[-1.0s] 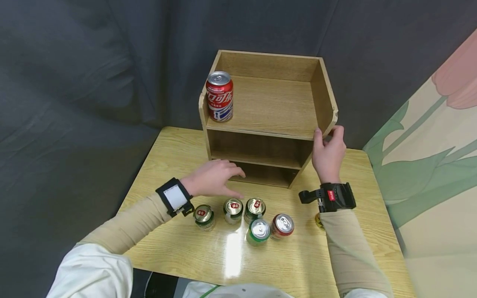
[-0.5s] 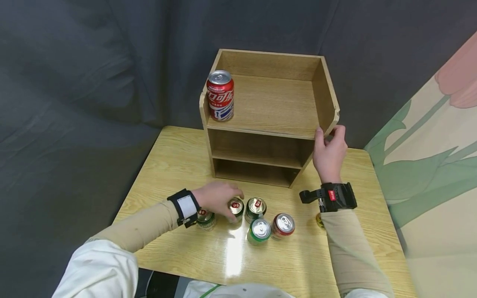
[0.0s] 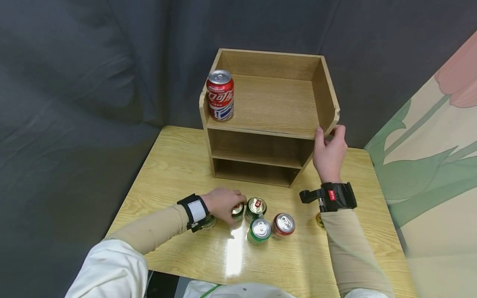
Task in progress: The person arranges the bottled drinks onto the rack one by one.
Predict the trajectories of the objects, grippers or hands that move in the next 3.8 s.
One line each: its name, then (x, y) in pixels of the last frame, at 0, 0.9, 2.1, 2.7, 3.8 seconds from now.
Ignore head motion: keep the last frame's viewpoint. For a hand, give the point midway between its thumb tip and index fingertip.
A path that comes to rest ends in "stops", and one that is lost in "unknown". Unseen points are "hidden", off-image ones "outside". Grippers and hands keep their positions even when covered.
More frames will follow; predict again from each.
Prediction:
green and white can with gold lid: (237, 211) (237, 212) (234, 189) (242, 176) (251, 143)
left hand: (246, 216) (245, 213) (243, 191) (249, 177) (260, 149)

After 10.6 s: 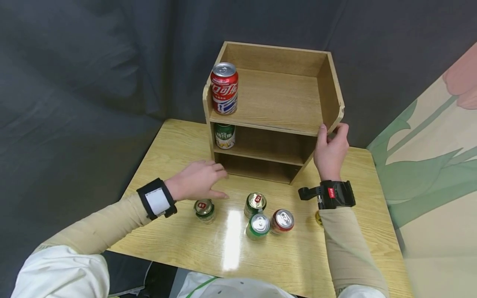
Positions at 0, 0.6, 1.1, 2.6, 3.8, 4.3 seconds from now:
green and white can with gold lid: (205, 210) (208, 212) (211, 212) (209, 212) (225, 178) (234, 163)
left hand: (232, 187) (213, 217) (216, 216) (217, 213) (233, 180) (242, 171)

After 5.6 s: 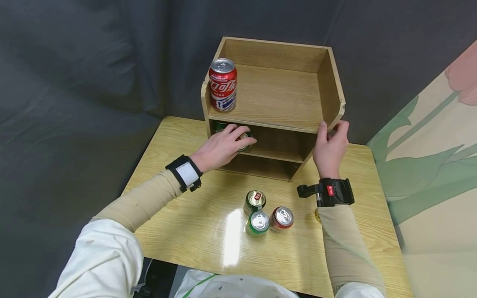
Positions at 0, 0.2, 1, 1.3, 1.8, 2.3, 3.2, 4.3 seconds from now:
left hand: (251, 145) (253, 146) (255, 139) (253, 133) (253, 132) (253, 130) (267, 169) (264, 204)

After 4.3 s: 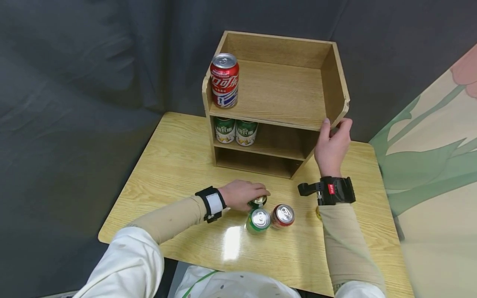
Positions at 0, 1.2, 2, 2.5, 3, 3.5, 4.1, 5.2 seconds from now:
green and white can with gold lid: (258, 200) (257, 198) (251, 188) (256, 170) (265, 153) (270, 144) (269, 142) (274, 137)
left hand: (265, 201) (267, 200) (267, 185) (269, 171) (275, 153) (281, 144) (281, 142) (282, 134)

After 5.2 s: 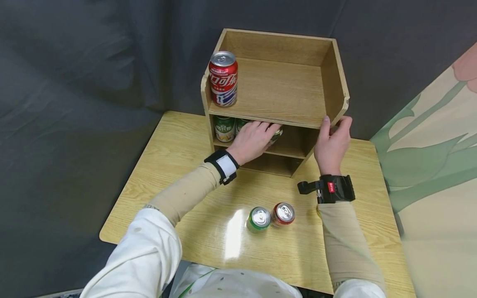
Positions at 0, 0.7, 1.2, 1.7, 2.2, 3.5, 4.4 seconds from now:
left hand: (281, 133) (278, 130) (278, 131) (281, 135) (284, 172) (271, 222) (270, 222)

